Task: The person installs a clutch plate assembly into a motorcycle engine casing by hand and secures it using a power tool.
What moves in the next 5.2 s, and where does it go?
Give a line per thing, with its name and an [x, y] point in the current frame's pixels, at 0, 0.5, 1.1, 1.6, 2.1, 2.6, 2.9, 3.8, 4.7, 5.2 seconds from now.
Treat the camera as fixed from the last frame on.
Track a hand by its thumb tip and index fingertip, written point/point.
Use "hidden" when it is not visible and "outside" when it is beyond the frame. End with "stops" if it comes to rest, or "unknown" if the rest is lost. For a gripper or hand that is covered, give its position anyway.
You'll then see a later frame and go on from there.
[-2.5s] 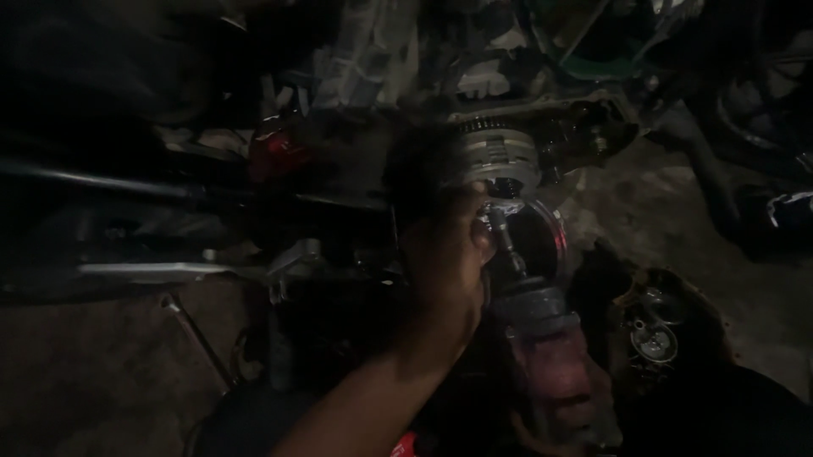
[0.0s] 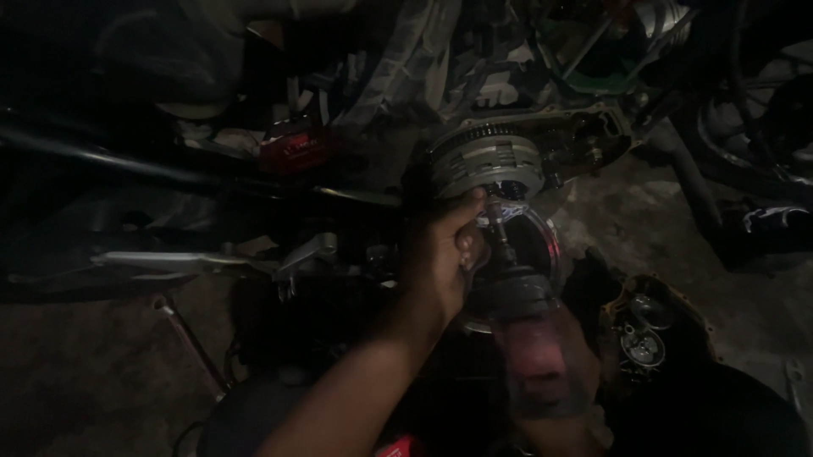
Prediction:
red and grey cordless impact driver: hidden hidden hidden hidden [541, 326] [545, 338] [530, 337] [514, 322] [518, 323] [520, 332]
left hand: [480, 195]/[474, 209] [483, 192]/[472, 212] [468, 202]/[475, 216] [478, 213]/[491, 210] [474, 211]/[484, 216] [471, 214]/[483, 219] [472, 214]/[482, 221] [471, 215]/[475, 229] [474, 214]/[473, 235] [476, 218]/[478, 221]

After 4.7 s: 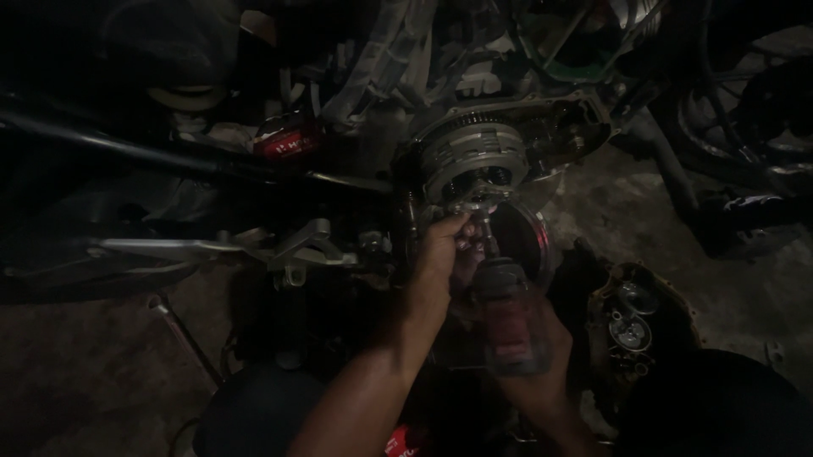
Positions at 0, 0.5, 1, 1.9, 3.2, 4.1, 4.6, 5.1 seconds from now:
left hand: [465, 209]/[464, 229] [466, 212]/[468, 215] [462, 199]/[471, 209] [483, 186]/[480, 196] [490, 180]/[486, 189] stops
right hand: [487, 342]/[506, 296] [499, 343]/[508, 307] [501, 340]/[517, 296] [528, 320]/[513, 300] [493, 330]/[504, 291] unknown

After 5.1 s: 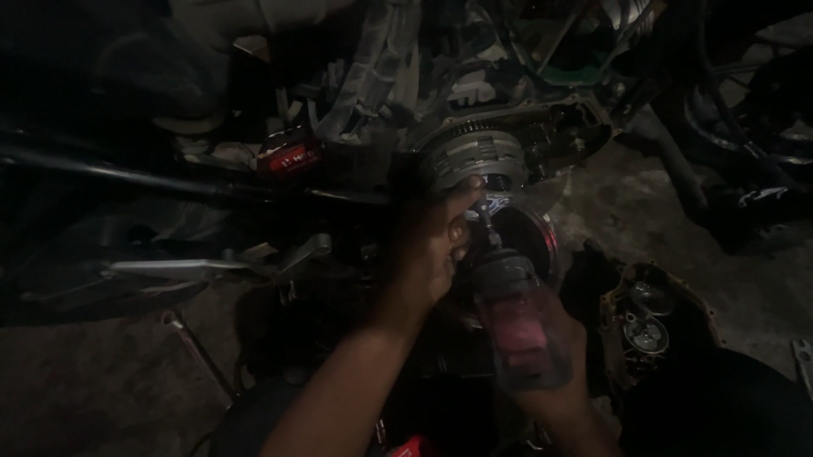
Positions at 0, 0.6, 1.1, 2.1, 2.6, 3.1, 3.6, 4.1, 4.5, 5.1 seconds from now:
red and grey cordless impact driver: [516, 315] [513, 313] [517, 312] [562, 314] [598, 321] [570, 314] [546, 307] [540, 300] [545, 299] [539, 302]
left hand: [476, 187]/[474, 190] [464, 195]/[463, 204] [443, 209]/[452, 214] [488, 197]/[507, 198] [496, 196]/[528, 184] [493, 185]/[504, 181] [491, 184]/[509, 187] [493, 190]/[514, 187] [498, 192]/[513, 187] [494, 193]/[508, 189]
right hand: [495, 339]/[507, 293] [494, 344]/[507, 288] [515, 322]/[503, 303] [595, 307]/[589, 299] [641, 348]/[619, 344] unknown

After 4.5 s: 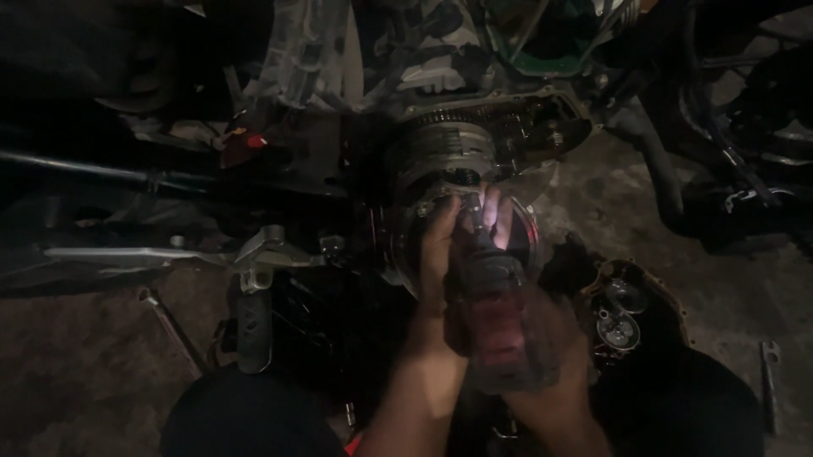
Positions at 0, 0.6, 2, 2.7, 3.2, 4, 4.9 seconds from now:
red and grey cordless impact driver: [497, 314] [492, 315] [475, 318] [474, 305] [508, 305] [501, 310] [541, 306]
left hand: [454, 196]/[472, 191] [448, 198]/[463, 195] [426, 201]/[439, 202] [436, 192]/[442, 196] [460, 196]/[466, 194] [468, 175]/[464, 210] [507, 232]/[453, 185]
right hand: [475, 344]/[497, 300] [473, 339]/[489, 301] [480, 329]/[480, 303] [465, 335]/[478, 282] [497, 330]/[505, 292] [489, 327]/[495, 286] [525, 327]/[538, 279]

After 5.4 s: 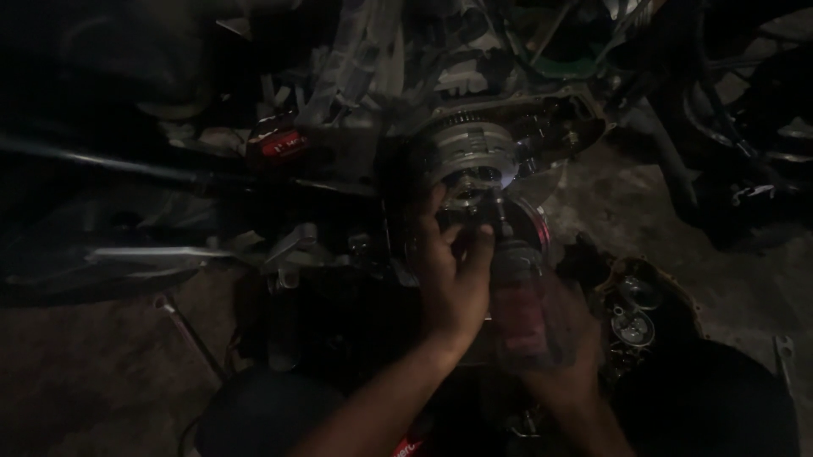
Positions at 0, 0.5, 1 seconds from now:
red and grey cordless impact driver: [521, 303] [491, 312] [467, 307]
left hand: [487, 230]/[441, 184] [452, 242]/[417, 203] [430, 235]/[414, 211]
right hand: [496, 336]/[527, 273] [477, 346]/[486, 302] [459, 328]/[475, 269]

